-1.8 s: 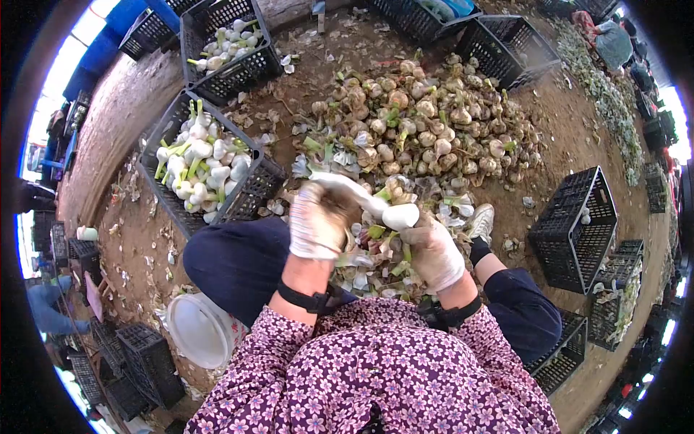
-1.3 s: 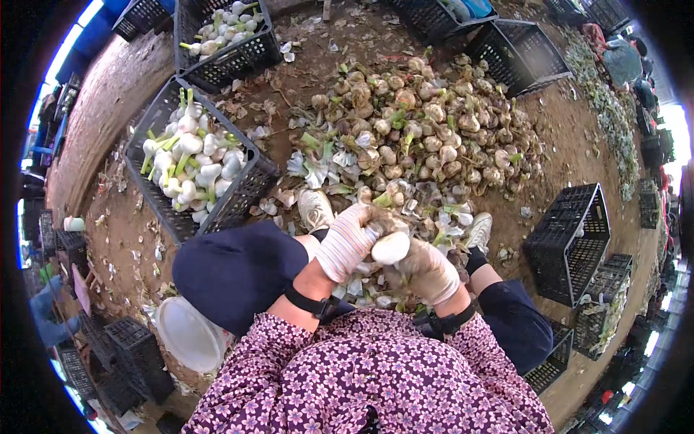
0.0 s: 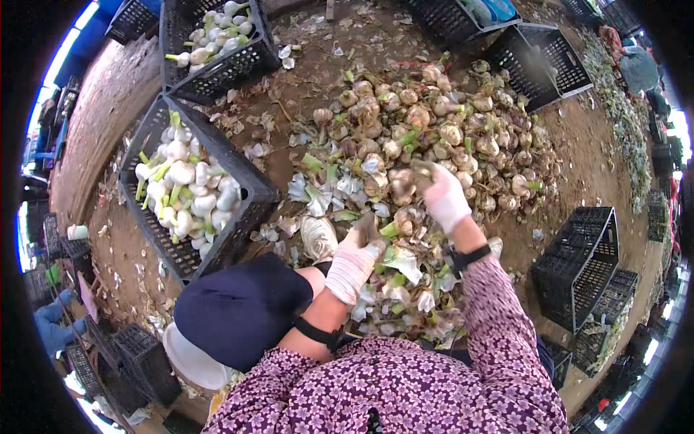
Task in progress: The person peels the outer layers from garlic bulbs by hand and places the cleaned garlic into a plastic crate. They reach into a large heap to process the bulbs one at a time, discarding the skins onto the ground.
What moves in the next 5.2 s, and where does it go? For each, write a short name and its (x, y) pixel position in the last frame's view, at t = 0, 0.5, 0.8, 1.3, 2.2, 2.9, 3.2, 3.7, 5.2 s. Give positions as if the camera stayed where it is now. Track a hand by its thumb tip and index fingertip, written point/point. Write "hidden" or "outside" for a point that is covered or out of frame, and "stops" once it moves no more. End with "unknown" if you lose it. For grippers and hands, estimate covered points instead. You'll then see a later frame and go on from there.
garlic bulb: (402, 182) (399, 238) (393, 245) (387, 239) (410, 240) (396, 247) (381, 200) (407, 232) (394, 271)
left hand: (383, 242)/(372, 217) (408, 298)/(410, 251) (414, 324)/(423, 285) (434, 358)/(425, 301) (410, 340)/(414, 316) (378, 295)/(384, 291) (362, 282)/(377, 274) (372, 276)/(390, 263) (368, 247)/(373, 256)
right hand: (415, 181)/(414, 171) (420, 297)/(411, 277) (430, 325)/(417, 308) (445, 338)/(446, 314) (436, 339)/(441, 307) (410, 330)/(407, 288) (407, 316)/(399, 268) (411, 287)/(402, 246) (400, 315)/(385, 301)

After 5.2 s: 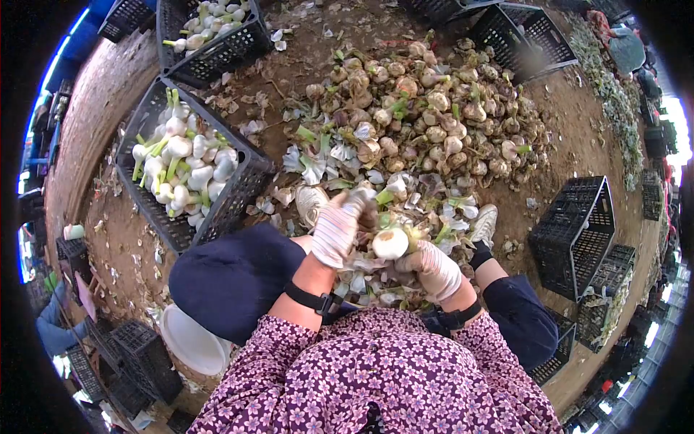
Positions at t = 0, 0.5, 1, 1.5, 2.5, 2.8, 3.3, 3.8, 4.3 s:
garlic bulb: (390, 243) (458, 212) (518, 180) (564, 153) stops
garlic bulb: hidden hidden (362, 134) (380, 159) (392, 206) (404, 228) (413, 240) (409, 259) (437, 266)
left hand: (363, 198)/(369, 208) (370, 203)/(374, 201) (366, 197)/(368, 193) (321, 183)/(323, 182) (410, 216)/(391, 168) (419, 240)/(400, 182) (426, 272)/(416, 222) (426, 329)/(424, 238) (422, 281)/(428, 242)
right hand: (401, 264)/(384, 252) (478, 131)/(474, 111) (365, 160)/(357, 146) (377, 188)/(376, 170) (416, 199)/(402, 185) (430, 239)/(413, 219) (435, 254)/(433, 224) (449, 231)/(444, 220) (455, 292)/(442, 238)

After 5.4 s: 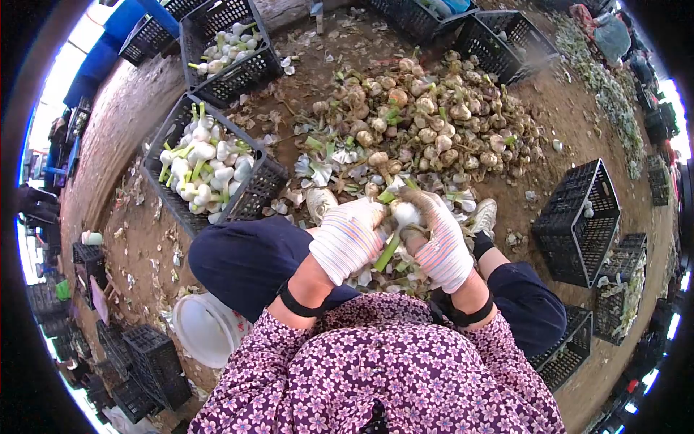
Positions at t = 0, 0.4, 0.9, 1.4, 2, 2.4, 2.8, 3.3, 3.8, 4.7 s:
garlic bulb: (406, 215) (396, 210) (393, 199) hidden hidden hidden hidden hidden hidden hidden
garlic bulb: (378, 158) (378, 158) (378, 158) (376, 166) (372, 179) (384, 193) (386, 204) (390, 212) (406, 221) (396, 209)
left hand: (391, 225)/(384, 216) (361, 192)/(369, 192) (297, 170)/(301, 170) (339, 180)/(342, 184) (379, 188)/(365, 156) (390, 210)/(382, 160) (403, 217)/(395, 187) (411, 225)/(398, 193) (427, 252)/(417, 195) (366, 196)/(373, 196)
right hand: (411, 231)/(405, 194) (413, 223)/(406, 185) (404, 218)/(390, 189) (364, 147)/(353, 131) (379, 179)/(375, 172) (395, 187)/(387, 179) (413, 213)/(403, 193) (425, 209)/(419, 191) (416, 226)/(416, 197) (412, 227)/(402, 190)

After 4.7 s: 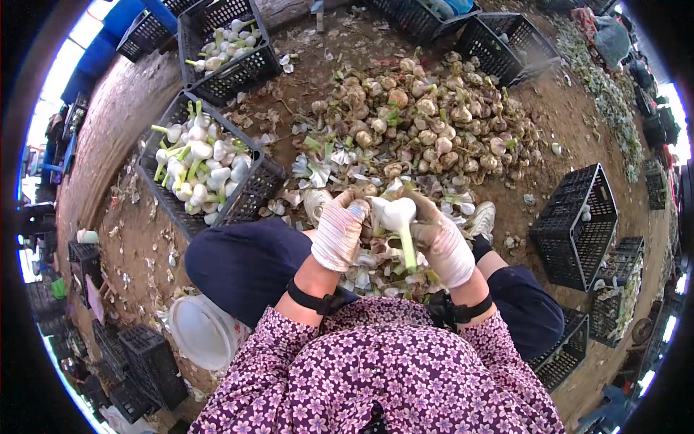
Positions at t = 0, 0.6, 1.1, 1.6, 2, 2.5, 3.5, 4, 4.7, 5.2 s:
garlic bulb: (397, 214) (378, 186) hidden hidden hidden hidden hidden hidden hidden hidden
garlic bulb: (393, 169) (393, 169) (384, 158) (401, 184) (404, 202) (414, 204) (416, 220) (397, 256) (419, 228) (406, 227)
left hand: (367, 200)/(374, 201) (330, 178)/(335, 174) (333, 185)/(331, 182) (394, 203)/(387, 178) (403, 223)/(397, 188) (408, 232)/(411, 203) (428, 235)/(416, 201) (428, 283)/(428, 233) (407, 244)/(408, 224) (379, 207)/(384, 209)
right hand: (414, 233)/(404, 195) (381, 209)/(371, 186) (386, 173)/(380, 164) (418, 184)/(410, 174) (433, 214)/(429, 202) (427, 222)/(420, 208) (436, 247)/(438, 217) (436, 229)/(436, 220) (425, 250)/(423, 210) (424, 247)/(415, 205)

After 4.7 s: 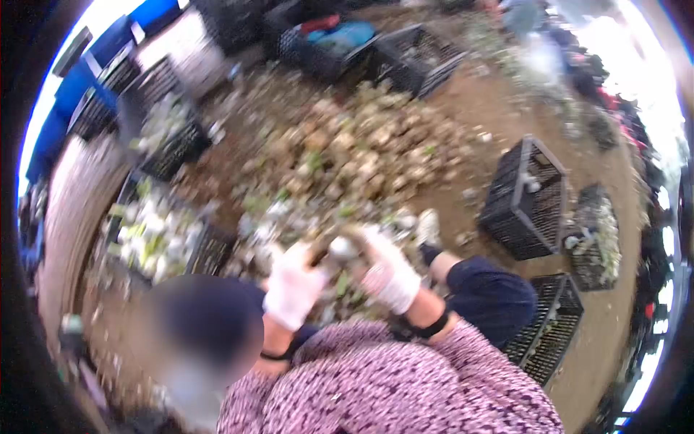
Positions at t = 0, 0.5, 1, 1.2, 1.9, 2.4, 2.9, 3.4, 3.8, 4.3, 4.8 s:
garlic bulb: (343, 248) (331, 251) (329, 236) (323, 241) hidden hidden hidden hidden hidden hidden hidden
garlic bulb: hidden hidden hidden hidden (292, 224) (308, 221) (301, 217) (318, 236) (318, 258) (314, 262) (327, 248)
left hand: (331, 264)/(329, 247) (303, 240)/(309, 241) (283, 226)/(286, 222) (315, 240)/(314, 236) (263, 229)/(279, 231) (272, 240)/(278, 240) (321, 237)/(307, 208) (325, 261)/(317, 214) (333, 259)/(321, 221) (323, 262)/(324, 234) (332, 261)/(325, 224)
right hand: (354, 266)/(340, 232) (348, 263)/(335, 230) (333, 257)/(320, 240) (325, 259)/(313, 240) (269, 173)/(270, 150) (312, 238)/(315, 229) (329, 219)/(327, 209) (332, 236)/(330, 229) (345, 252)/(336, 239) (350, 246)/(344, 233) (352, 253)/(343, 226)

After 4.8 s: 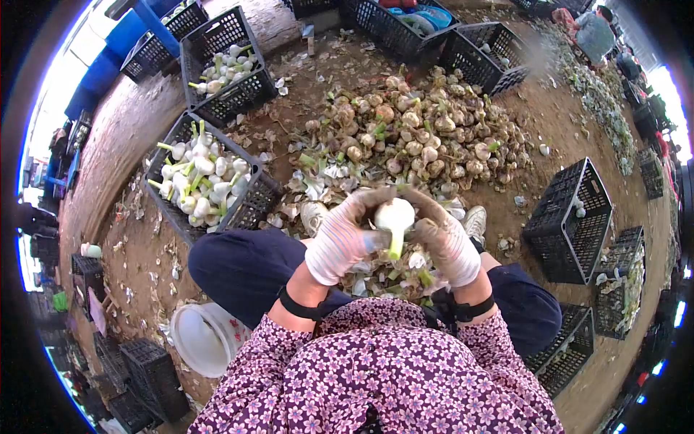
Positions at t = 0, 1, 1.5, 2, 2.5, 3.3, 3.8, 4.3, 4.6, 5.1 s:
garlic bulb: (395, 215) (381, 219) (369, 196) (274, 146) hidden hidden hidden hidden hidden hidden
garlic bulb: (429, 154) (429, 154) (429, 154) (429, 154) (430, 141) (385, 210) (392, 224) (396, 237) (394, 238) (386, 230)
left hand: (391, 231)/(391, 193) (357, 203)/(363, 201) (316, 185)/(326, 185) (313, 202)/(320, 187) (355, 193)/(358, 194) (388, 227)/(386, 188) (406, 247)/(399, 203) (414, 257)/(410, 219) (410, 256)/(405, 221) (374, 211)/(395, 208)
right hand: (411, 228)/(405, 199) (391, 234)/(384, 207) (385, 214)/(376, 186) (324, 186)/(324, 148) (431, 159)/(428, 151) (387, 208)/(386, 200) (409, 221)/(400, 216) (415, 239)/(405, 230) (420, 246)/(404, 239) (410, 239)/(401, 221)

